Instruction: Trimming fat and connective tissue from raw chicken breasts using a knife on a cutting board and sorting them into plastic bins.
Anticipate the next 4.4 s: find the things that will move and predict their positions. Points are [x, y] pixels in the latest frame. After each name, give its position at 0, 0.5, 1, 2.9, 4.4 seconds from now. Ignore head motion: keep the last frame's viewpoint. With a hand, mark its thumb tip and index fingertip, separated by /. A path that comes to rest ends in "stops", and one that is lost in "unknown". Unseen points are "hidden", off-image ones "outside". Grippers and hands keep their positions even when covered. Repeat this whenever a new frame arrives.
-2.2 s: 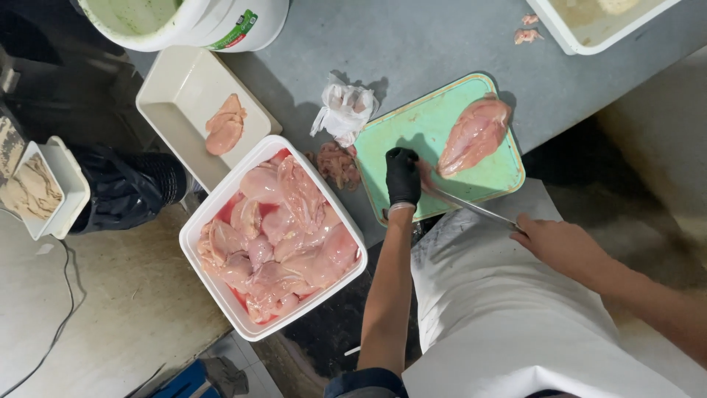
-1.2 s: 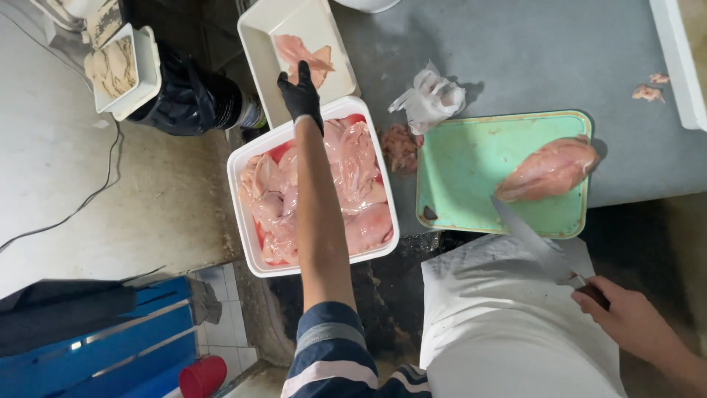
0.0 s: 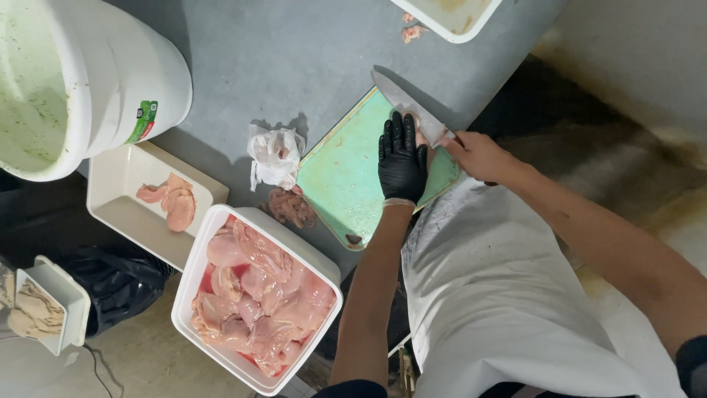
large kitchen knife: [425, 119] [454, 170] [438, 165] [462, 224] [447, 225]
large raw chicken breast: [418, 144] [422, 146] [425, 146] [405, 148] [377, 182]
left hand: [424, 145]/[408, 115] [433, 153]/[420, 120] [441, 156]/[420, 120] [395, 127]/[390, 117] [280, 210]/[281, 198]
right hand: [445, 139]/[461, 160] [478, 184]/[489, 186] [455, 181]/[465, 179] [497, 236]/[495, 214] [486, 235]/[501, 229]

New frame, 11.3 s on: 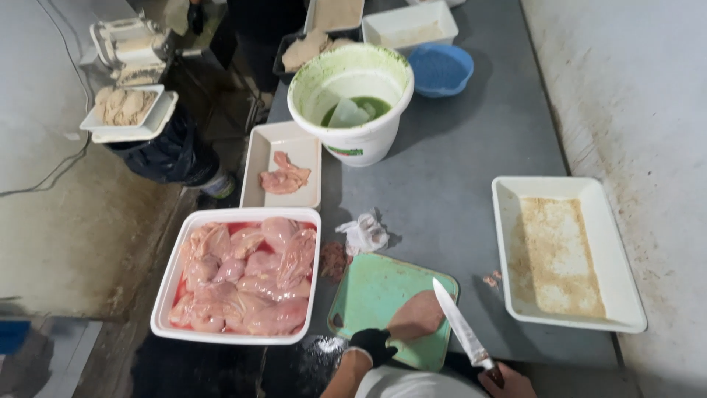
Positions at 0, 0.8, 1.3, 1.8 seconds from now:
large kitchen knife: [466, 335] [513, 362] [490, 351] [469, 342]
large raw chicken breast: [416, 316] [421, 314] [423, 312] [428, 304]
left hand: [396, 350]/[389, 337] [412, 333]/[409, 307] [432, 317]/[428, 293] [436, 316]/[440, 292]
right hand: [479, 376]/[485, 376] [508, 373]/[510, 368] unknown

